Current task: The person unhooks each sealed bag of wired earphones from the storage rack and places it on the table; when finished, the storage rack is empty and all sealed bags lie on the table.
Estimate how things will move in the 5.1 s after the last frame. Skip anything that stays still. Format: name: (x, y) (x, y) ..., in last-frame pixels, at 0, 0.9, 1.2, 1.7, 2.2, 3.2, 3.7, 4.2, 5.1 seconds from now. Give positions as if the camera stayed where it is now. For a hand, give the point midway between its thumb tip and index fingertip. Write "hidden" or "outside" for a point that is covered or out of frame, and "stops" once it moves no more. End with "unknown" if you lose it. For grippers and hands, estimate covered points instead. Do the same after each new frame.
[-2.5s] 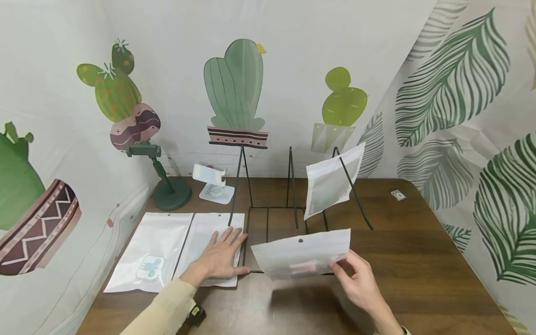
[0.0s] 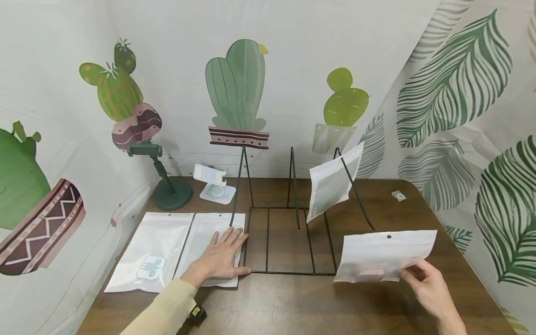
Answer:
white sealed bag with pink earphones: (384, 257) (376, 240) (374, 236) (367, 235) (365, 237) (363, 241) stops
right hand: (399, 270) (398, 257) (397, 254) (391, 248) (392, 250) (391, 249) (389, 247) stops

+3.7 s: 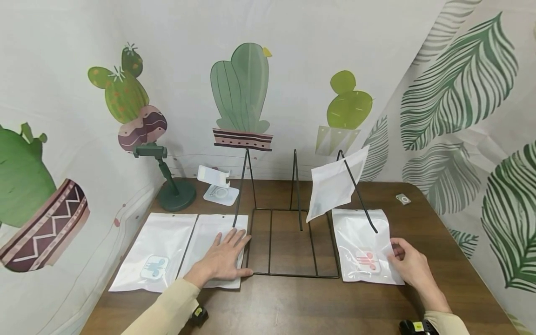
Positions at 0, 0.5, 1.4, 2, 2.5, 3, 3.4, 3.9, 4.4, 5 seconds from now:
right hand: (393, 251) (394, 252) (393, 248) (386, 227) (379, 218) (371, 206) (365, 200) (361, 191) (355, 188) (355, 189)

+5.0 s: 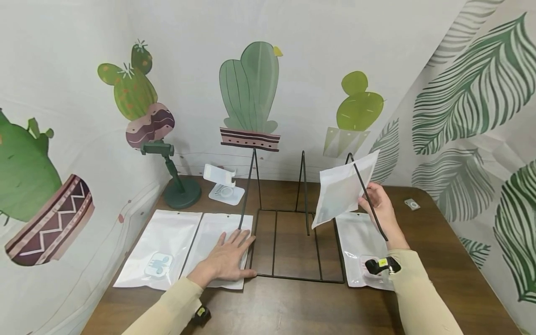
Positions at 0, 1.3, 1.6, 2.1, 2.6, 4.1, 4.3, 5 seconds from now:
white sealed bag with green earphones: (343, 190) (346, 191) (349, 194) (351, 197) (355, 201) (364, 218) (366, 221) (370, 229)
right hand: (363, 192) (366, 200) (368, 203) (372, 206) (377, 211) (386, 224) (388, 226) (390, 232)

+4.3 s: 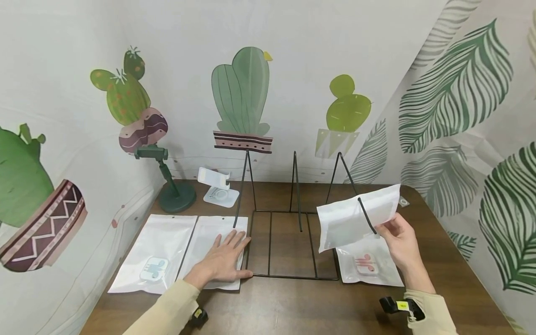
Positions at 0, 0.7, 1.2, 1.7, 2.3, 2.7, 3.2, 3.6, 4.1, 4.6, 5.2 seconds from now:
white sealed bag with green earphones: (358, 218) (361, 225) (363, 229) (365, 233) (369, 239) (371, 242) (373, 243) (376, 245) (390, 250) (407, 251) (429, 251)
right hand: (378, 222) (381, 227) (382, 229) (383, 232) (386, 237) (389, 241) (394, 244) (397, 246) (405, 248) (421, 249) (445, 256)

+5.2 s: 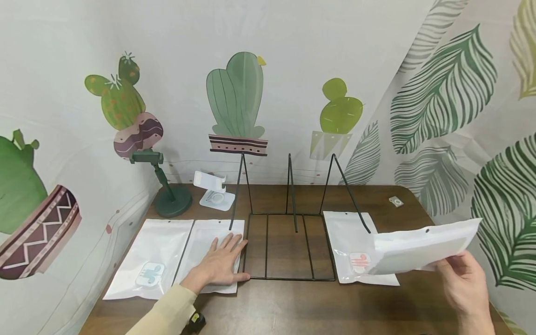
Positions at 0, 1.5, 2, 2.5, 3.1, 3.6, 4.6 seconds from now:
white sealed bag with green earphones: (423, 249) hidden (444, 247) (435, 247) (425, 246) (422, 249) (419, 253)

